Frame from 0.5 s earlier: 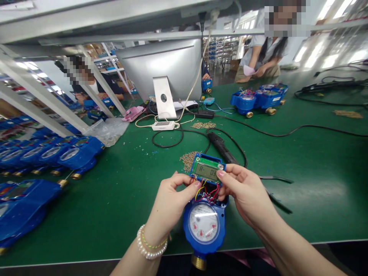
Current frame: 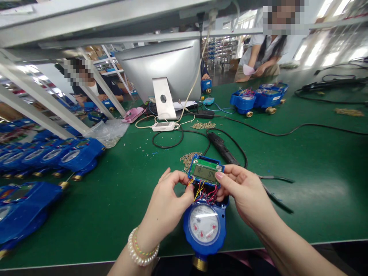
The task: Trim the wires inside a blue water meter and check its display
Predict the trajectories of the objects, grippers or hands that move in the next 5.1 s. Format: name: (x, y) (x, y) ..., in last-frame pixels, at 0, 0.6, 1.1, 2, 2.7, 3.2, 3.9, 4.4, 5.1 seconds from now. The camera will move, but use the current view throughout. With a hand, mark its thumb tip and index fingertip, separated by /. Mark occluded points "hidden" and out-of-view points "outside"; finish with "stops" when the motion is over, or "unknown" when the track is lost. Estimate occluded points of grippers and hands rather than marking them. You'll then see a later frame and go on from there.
left hand: (192, 185)/(191, 189) (192, 183)/(187, 185) (194, 186)/(188, 186) (198, 185)/(200, 186) (196, 186)/(196, 190) (197, 180)/(199, 174) (198, 184)/(202, 183) (196, 185)/(201, 184) (193, 186)/(192, 192)
right hand: (215, 173)/(214, 174) (214, 174)/(214, 174) (213, 176)/(214, 175) (218, 169)/(216, 174) (219, 171)/(218, 175) (218, 169)/(213, 174) (199, 184)/(206, 153) (198, 184)/(201, 160) (199, 180)/(201, 155)

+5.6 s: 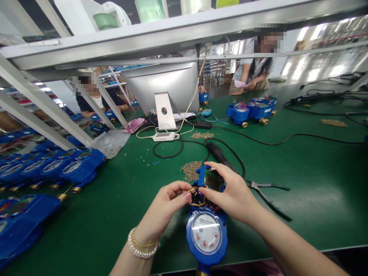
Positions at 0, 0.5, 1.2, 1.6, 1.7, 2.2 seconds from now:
green LCD circuit board in blue frame: (212, 179) (210, 183) (207, 187) (203, 190) stops
left hand: (192, 192)/(194, 192) (200, 184)/(206, 187) (189, 192)/(193, 180) (201, 205)/(199, 173) (199, 200)/(195, 175) (200, 204)/(193, 178)
right hand: (203, 187)/(205, 164) (201, 192)/(202, 167) (199, 204)/(198, 167) (201, 219)/(194, 160) (206, 213)/(203, 160) (212, 200)/(207, 174)

